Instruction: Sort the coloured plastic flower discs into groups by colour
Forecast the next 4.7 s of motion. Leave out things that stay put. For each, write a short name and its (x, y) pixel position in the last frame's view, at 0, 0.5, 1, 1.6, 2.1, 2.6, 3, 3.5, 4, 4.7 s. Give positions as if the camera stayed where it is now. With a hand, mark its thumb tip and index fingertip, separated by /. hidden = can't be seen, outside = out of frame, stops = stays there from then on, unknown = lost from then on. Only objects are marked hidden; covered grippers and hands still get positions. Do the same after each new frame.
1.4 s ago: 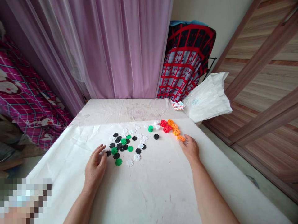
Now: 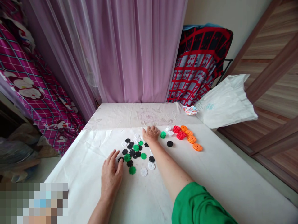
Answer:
white flower disc: hidden hidden hidden hidden hidden (161, 154) (161, 154) (173, 157) stops
white flower disc: hidden hidden hidden hidden hidden hidden hidden (158, 152) (158, 152) (172, 154)
black flower disc: (152, 159) (152, 159) (157, 166) (159, 171) stops
green flower disc: (143, 156) (143, 156) (149, 168) (156, 163) stops
left hand: (120, 158)/(119, 151) (129, 150)/(123, 142) (143, 168)/(140, 154) (147, 167)/(143, 156) (151, 179)/(144, 165) (119, 163)/(119, 154) (118, 161)/(117, 153) (119, 162)/(119, 154) stops
right hand: (144, 129)/(147, 129) (134, 142)/(133, 137) (158, 154)/(152, 149) (167, 166)/(163, 167) (173, 163)/(170, 158) (168, 160)/(168, 157) (164, 157)/(163, 153) (173, 158)/(174, 156) (162, 155)/(160, 151) (175, 153)/(175, 156)

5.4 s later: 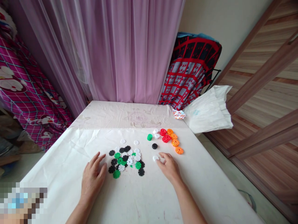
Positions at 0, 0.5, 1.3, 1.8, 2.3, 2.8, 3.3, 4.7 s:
white flower disc: hidden hidden (145, 156) (157, 158) (155, 157) hidden hidden hidden
white flower disc: hidden hidden hidden hidden hidden (138, 155) (140, 154) (156, 157)
right hand: (158, 159)/(158, 155) (155, 160)/(154, 155) (145, 159)/(146, 152) (158, 160)/(157, 157) (157, 160)/(156, 157) (141, 156)/(139, 153) (144, 151)/(140, 150) (153, 159)/(151, 155)

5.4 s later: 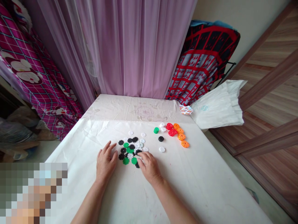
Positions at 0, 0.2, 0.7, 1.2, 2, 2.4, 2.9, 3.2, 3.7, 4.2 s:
white flower disc: (146, 149) (146, 149) (162, 150) (162, 148) (162, 149) (162, 149) hidden hidden hidden hidden
white flower disc: hidden hidden hidden hidden (141, 153) (146, 153) (161, 149) (163, 149) (161, 150) (162, 148)
black flower disc: (139, 152) (139, 153) (139, 153) (139, 153) (146, 159) (150, 158) stops
right hand: (141, 157)/(138, 154) (148, 152)/(145, 148) (161, 154)/(162, 151) (162, 150)/(164, 147) (145, 159)/(143, 156) (148, 156)/(145, 151) (159, 149)/(158, 146) (165, 149)/(164, 147) (160, 150)/(158, 149) (143, 153)/(142, 149)

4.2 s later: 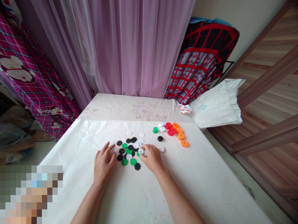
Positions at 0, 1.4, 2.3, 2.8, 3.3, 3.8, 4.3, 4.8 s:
white flower disc: (142, 151) (162, 150) hidden hidden hidden hidden hidden hidden
white flower disc: (141, 146) (140, 146) (162, 148) (162, 149) (163, 149) (163, 149) (163, 149) hidden
white flower disc: hidden hidden (140, 145) (140, 145) (141, 147) (142, 149) (138, 148) (165, 147)
right hand: (143, 153)/(141, 149) (140, 148)/(139, 144) (163, 150)/(162, 147) (162, 150)/(160, 147) (142, 148)/(139, 146) (141, 152)/(139, 148) (138, 150)/(137, 145) (166, 150)/(166, 143)

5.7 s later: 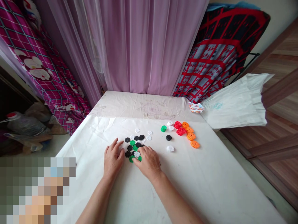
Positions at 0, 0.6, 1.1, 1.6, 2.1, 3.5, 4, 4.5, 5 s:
white flower disc: (137, 154) (135, 156) (171, 149) (171, 148) hidden hidden hidden hidden hidden
white flower disc: (149, 138) (149, 138) (149, 138) (149, 138) (149, 138) (171, 147) hidden hidden hidden
white flower disc: (150, 133) (150, 133) (150, 133) (150, 133) (150, 133) (150, 133) (150, 133) (155, 143) (172, 146)
right hand: (136, 157)/(138, 153) (135, 158)/(133, 153) (165, 149)/(164, 144) (172, 149)/(171, 145) (158, 141)/(156, 139) (173, 149)/(175, 147) (156, 135)/(153, 130) (155, 143)/(153, 139) (174, 148)/(170, 144)

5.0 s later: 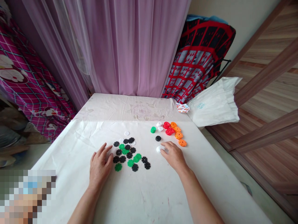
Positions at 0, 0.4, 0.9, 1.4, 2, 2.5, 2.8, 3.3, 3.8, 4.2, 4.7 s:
white flower disc: hidden hidden hidden hidden hidden (133, 160) (134, 157) (161, 146) (162, 146) (159, 148) (162, 145)
black flower disc: (147, 166) (147, 166) (147, 166) (136, 169) (135, 169) (147, 165) stops
left hand: (110, 153)/(112, 147) (110, 153)/(112, 147) (110, 154)/(112, 147) (116, 156)/(118, 147) (125, 165)/(128, 157) (122, 165)/(122, 152) (131, 170)/(128, 150) (127, 162)/(127, 152) stops
right hand: (163, 149)/(160, 145) (171, 153)/(166, 153) (165, 151)/(159, 151) (125, 154)/(124, 145) (137, 164)/(135, 154) (137, 160)/(133, 155) (138, 157)/(135, 157) (165, 145)/(164, 145) (162, 148)/(160, 143) (161, 151)/(155, 144) (162, 148)/(163, 140)

